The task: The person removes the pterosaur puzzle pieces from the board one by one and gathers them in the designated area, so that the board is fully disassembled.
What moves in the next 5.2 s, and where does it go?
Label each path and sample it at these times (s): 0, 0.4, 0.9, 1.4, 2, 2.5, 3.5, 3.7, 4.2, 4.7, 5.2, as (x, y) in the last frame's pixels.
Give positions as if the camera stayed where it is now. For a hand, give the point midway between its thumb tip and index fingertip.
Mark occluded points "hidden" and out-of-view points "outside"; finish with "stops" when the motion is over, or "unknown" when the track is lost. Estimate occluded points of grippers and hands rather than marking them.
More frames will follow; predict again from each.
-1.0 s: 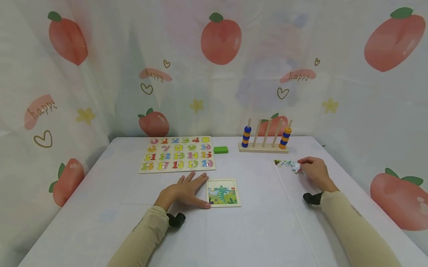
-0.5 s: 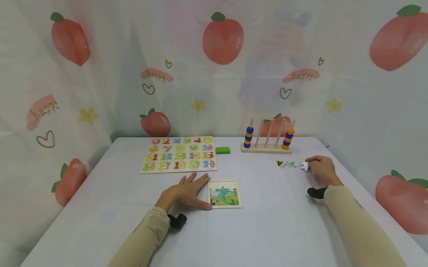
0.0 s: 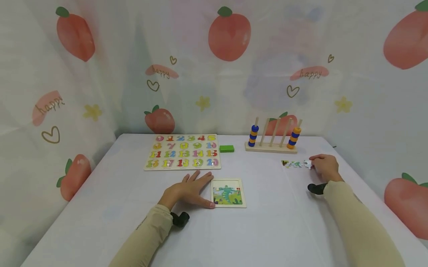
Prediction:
right hand: (319, 160) (319, 159) (316, 154) (305, 149) (282, 151) (267, 152) (236, 167) (232, 172) (226, 182) (227, 189) (227, 190)

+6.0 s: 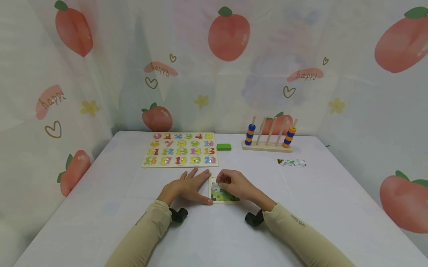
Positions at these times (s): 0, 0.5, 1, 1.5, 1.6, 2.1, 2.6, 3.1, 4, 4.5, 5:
pale puzzle piece with teal wing: (216, 188) (217, 185) (228, 181) (245, 174) (248, 173) (265, 168) (279, 164) (285, 166) (284, 169) stops
right hand: (226, 183) (227, 182) (238, 177) (255, 171) (258, 169) (275, 165) (288, 161) (295, 162) (294, 165) stops

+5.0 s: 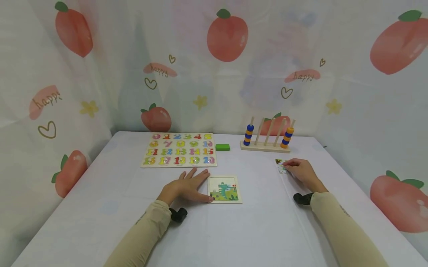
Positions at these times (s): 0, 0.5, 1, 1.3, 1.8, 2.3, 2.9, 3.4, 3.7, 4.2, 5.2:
right hand: (292, 166) (290, 163) (276, 161) (267, 162) (253, 166) (241, 173) (234, 180) (230, 185) (231, 186) (231, 183) (237, 177)

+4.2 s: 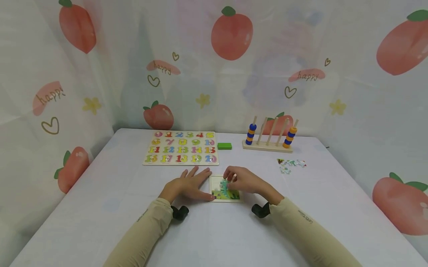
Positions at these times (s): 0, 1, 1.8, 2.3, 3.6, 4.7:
teal pterosaur body puzzle piece: (224, 185) (229, 182) (242, 179) (252, 177) (272, 171) (292, 168)
right hand: (233, 182) (239, 176) (252, 174) (261, 172) (283, 166) (303, 164)

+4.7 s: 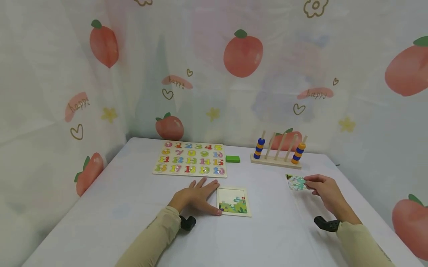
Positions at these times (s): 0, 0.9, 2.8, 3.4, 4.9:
right hand: (312, 179) (315, 185) (319, 179) (294, 176) (249, 196)

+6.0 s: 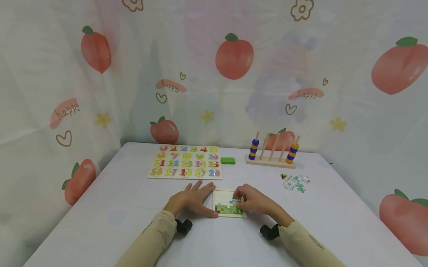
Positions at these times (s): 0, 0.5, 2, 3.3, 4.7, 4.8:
puzzle piece with teal wing and red spot: (235, 202) (236, 201) (242, 197) (275, 183) (310, 182) (311, 182)
right hand: (242, 202) (243, 201) (251, 195) (284, 181) (318, 178) (320, 179)

